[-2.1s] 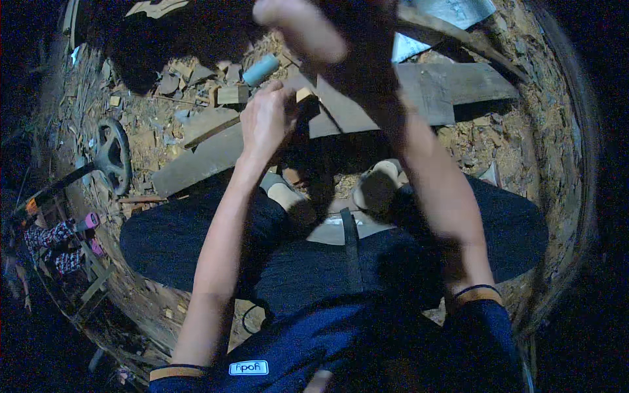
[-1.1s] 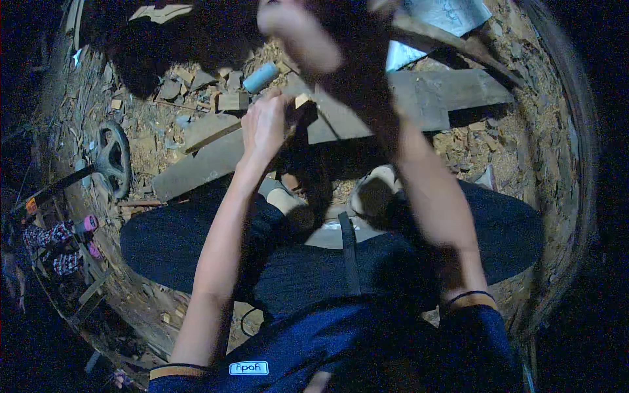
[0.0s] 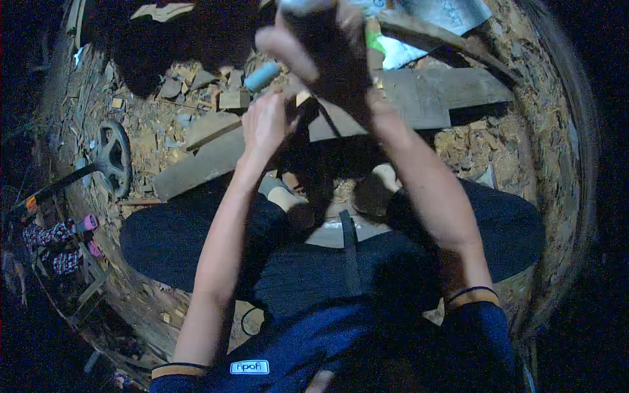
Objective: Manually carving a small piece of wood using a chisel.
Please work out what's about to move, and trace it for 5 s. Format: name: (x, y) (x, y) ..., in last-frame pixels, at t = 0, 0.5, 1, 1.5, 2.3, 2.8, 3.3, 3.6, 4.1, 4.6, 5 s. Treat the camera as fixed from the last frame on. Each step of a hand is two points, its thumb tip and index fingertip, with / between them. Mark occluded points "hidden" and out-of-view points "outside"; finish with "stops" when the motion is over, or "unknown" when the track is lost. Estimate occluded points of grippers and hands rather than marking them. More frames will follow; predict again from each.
wooden-handled chisel: (313, 44) (304, 43) (318, 36) (320, 36) (355, 50) (298, 42) (320, 37) (297, 54) (313, 46) (332, 43) (299, 53)
small light wood block: (302, 99) (299, 101) (301, 101) (301, 101) (297, 99) (290, 98) (297, 95) (288, 101) (312, 80) (320, 78) (301, 85)
left hand: (292, 112)/(285, 100) (291, 115)/(289, 102) (292, 116)/(290, 101) (290, 117)/(289, 103) (278, 108)/(285, 94) (279, 107)/(284, 97) (285, 106)/(286, 94) (287, 107)/(285, 95) (308, 98)/(297, 84) (290, 87)/(288, 66) (299, 82)/(300, 80)
right hand: (261, 48)/(268, 29) (249, 52)/(257, 28) (259, 32)/(261, 16) (261, 42)/(267, 15) (303, 30)/(322, 42) (245, 43)/(250, 18) (254, 41)/(265, 14) (274, 49)/(283, 39) (282, 28)/(292, 34) (293, 23)/(305, 16) (274, 28)/(288, 24)

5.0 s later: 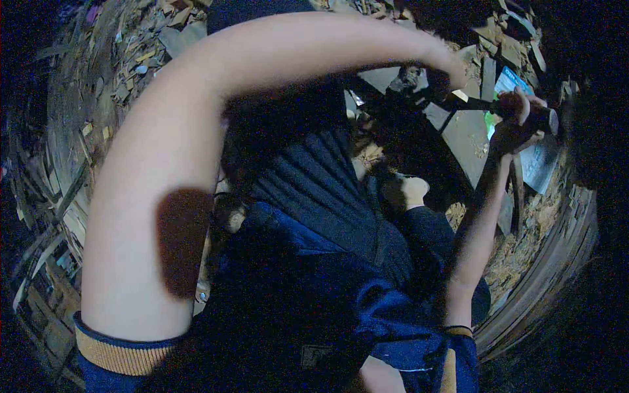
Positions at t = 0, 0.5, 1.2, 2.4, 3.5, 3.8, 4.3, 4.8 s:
wooden-handled chisel: (509, 111) (517, 126) (524, 141) (529, 147) (524, 115) (538, 135) (527, 126) (529, 151)
left hand: (461, 98)/(457, 95) (444, 97)/(450, 87) (438, 94)/(453, 83) (437, 104)/(452, 87) (436, 106)/(453, 91) (433, 104)/(451, 91) (435, 105)/(453, 95) (454, 104)/(453, 104)
right hand: (522, 95)/(523, 101) (519, 106)/(517, 111) (527, 118)/(524, 125) (531, 121)/(531, 128) (520, 93)/(522, 97) (529, 99)/(532, 108) (512, 98)/(517, 104) (533, 124)/(533, 135)

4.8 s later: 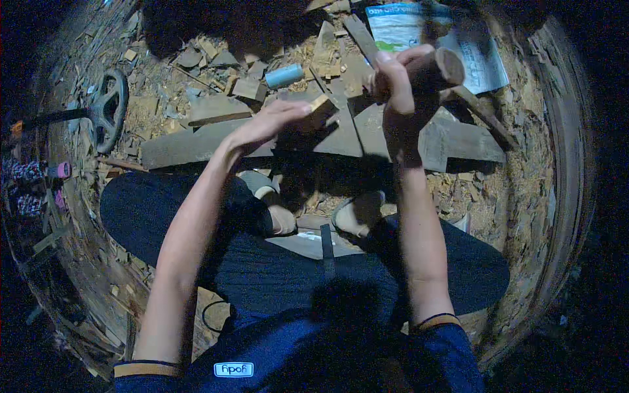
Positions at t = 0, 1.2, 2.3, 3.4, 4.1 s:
wooden-handled chisel: (403, 84) (314, 114) (341, 82) (348, 41) (332, 110)
small light wood block: (320, 108) (271, 96) (264, 118) (294, 67) hidden
left hand: (311, 115)/(319, 109) (272, 60)/(299, 84) (131, 178)/(112, 148) (279, 285)/(281, 283) (267, 317)/(277, 309)
right hand: (376, 52)/(392, 61) (295, 109)/(294, 84) (316, 85)/(308, 54) (339, 37)/(325, 21) (340, 104)/(325, 89)

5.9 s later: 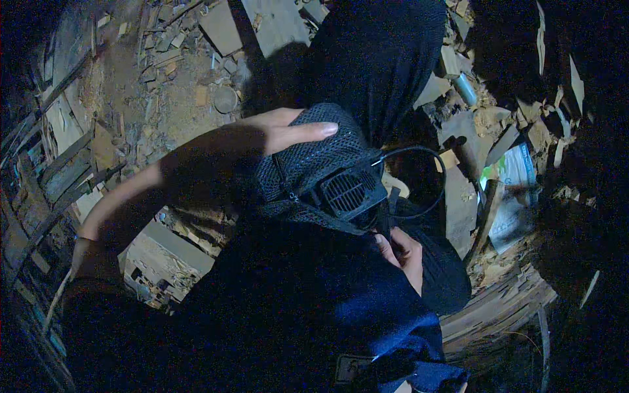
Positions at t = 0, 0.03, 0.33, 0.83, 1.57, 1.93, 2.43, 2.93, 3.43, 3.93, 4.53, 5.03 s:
wooden-handled chisel: (467, 169) (467, 169) (467, 169) (467, 169) (467, 169) (467, 169) (467, 169) (467, 169) (483, 173) (506, 258) (495, 266) (516, 246)
small light wood block: (448, 159) (448, 159) (448, 159) (448, 159) (448, 159) (448, 159) (448, 159) (448, 159) (448, 159) (454, 146) (465, 162) (464, 136)
left hand: (326, 129)/(331, 131) (325, 129)/(330, 131) (327, 130)/(334, 134) (322, 127)/(327, 139) (201, 88)/(217, 95) (144, 92)/(162, 86) (165, 122)/(176, 121) (162, 96)/(168, 102) (469, 46)/(472, 31) (447, 152)/(461, 133) (470, 154)/(471, 151) (447, 136)/(471, 128)
right hand: (378, 237)/(383, 241) (378, 238)/(383, 242) (379, 237)/(385, 243) (382, 236)/(388, 240) (318, 184)/(322, 183) (291, 167)/(298, 166) (267, 172)/(276, 165) (445, 163)/(455, 155) (474, 180)/(491, 170) (506, 247)/(514, 253) (512, 292)/(508, 285) (534, 256)/(533, 252)

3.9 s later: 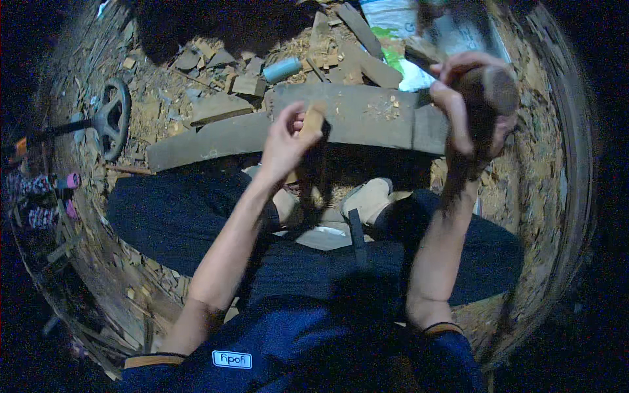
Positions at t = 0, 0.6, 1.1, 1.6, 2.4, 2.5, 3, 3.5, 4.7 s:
wooden-handled chisel: (467, 84) (467, 122) (419, 69) (371, 56) (360, 43) (370, 41) (382, 49) (404, 57) (369, 37)
small light wood block: (313, 123) (316, 124) (311, 101) (310, 105) (312, 103) (313, 102) (315, 108) (311, 107) (303, 104)
left hand: (317, 135)/(305, 105) (304, 117)/(314, 106) (313, 121)/(304, 89) (311, 117)/(302, 89) (313, 120)/(305, 91) (314, 120)/(305, 92) (305, 109)/(302, 108) (306, 112)/(302, 96) (294, 114)/(295, 95)
right hand: (442, 83)/(457, 63) (530, 93)/(512, 99) (436, 20)/(436, 19) (358, 11)/(369, 28) outside/(362, 13) outside/(369, 4) (382, 7)/(387, 10) (393, 5)/(395, 23) outside/(356, 12)

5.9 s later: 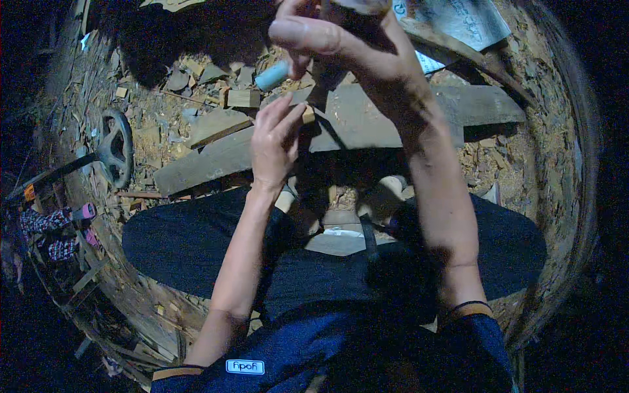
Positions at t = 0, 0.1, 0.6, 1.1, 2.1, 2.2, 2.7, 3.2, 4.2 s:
wooden-handled chisel: (334, 54) (339, 61) (348, 65) (331, 62) (296, 56) (312, 51) (302, 48) (362, 46) (320, 42)
small light wood block: (307, 116) (305, 117) (302, 114) (300, 110) (300, 111) (302, 110) (299, 111) (296, 105) (291, 106)
left hand: (295, 129)/(301, 105) (292, 129)/(302, 107) (302, 132)/(289, 101) (302, 125)/(288, 97) (302, 126)/(290, 99) (302, 126)/(291, 99) (300, 126)/(288, 100) (289, 113)/(287, 99) (287, 117)/(282, 100)
right hand: (283, 15)/(288, 24) (297, 20)/(306, 31) (297, 51)/(304, 43) (293, 27)/(311, 35) outside/(286, 23) outside/(290, 20) outside/(296, 10) outside/(328, 10) (240, 0)/(275, 32)

